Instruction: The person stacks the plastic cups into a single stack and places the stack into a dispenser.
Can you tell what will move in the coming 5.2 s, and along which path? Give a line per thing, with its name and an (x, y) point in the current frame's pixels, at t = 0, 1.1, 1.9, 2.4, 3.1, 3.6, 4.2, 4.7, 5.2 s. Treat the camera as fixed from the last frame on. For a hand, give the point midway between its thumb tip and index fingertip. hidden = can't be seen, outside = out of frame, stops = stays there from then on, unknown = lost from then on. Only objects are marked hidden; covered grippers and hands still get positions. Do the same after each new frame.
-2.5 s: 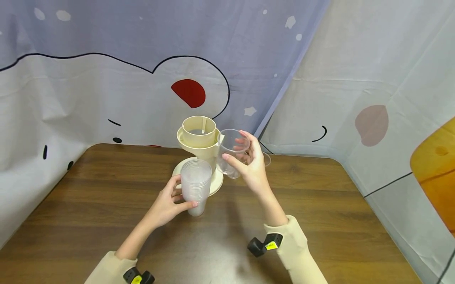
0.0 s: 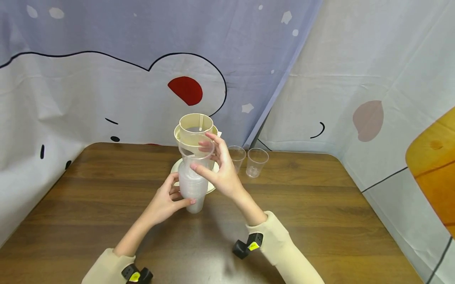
clear plastic cup: (196, 155) (195, 167) (194, 173) (194, 174) hidden hidden hidden hidden hidden
right hand: (201, 150) (199, 160) (199, 165) (198, 167) (206, 161) (234, 145) (251, 144) (255, 146) (255, 151)

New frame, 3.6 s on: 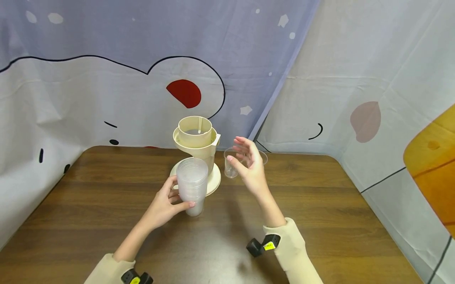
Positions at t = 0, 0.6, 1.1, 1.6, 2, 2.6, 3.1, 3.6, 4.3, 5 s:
clear plastic cup: (257, 163) (257, 163) (257, 163) (257, 163) (257, 163) (254, 164) (255, 164) (256, 166) (259, 159) (249, 151)
right hand: (232, 147) (249, 146) (253, 148) (254, 153) (256, 155) (257, 158) (254, 160) (254, 160) (258, 152) (248, 143)

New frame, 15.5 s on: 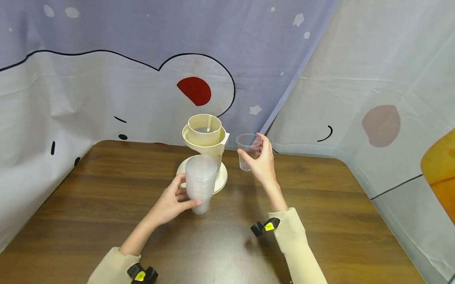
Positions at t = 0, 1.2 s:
clear plastic cup: (247, 151) (239, 142)
right hand: (248, 142) (239, 134)

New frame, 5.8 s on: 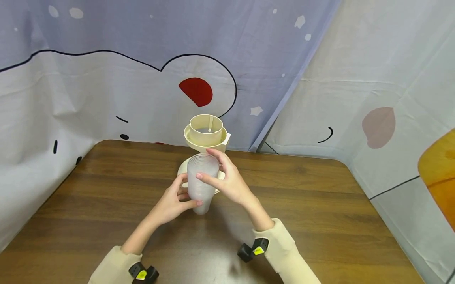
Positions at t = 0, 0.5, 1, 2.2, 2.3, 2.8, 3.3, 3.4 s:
stack of clear plastic cups: (202, 184) (202, 183) (203, 183) (205, 178) (205, 177) (208, 168) (210, 152) (209, 149)
left hand: (199, 188) (199, 187) (199, 187) (200, 181) (200, 180) (203, 172) (204, 158) (204, 156)
right hand: (204, 162) (209, 174) (209, 184) (211, 178) (212, 177) (216, 170) (221, 155) (221, 154)

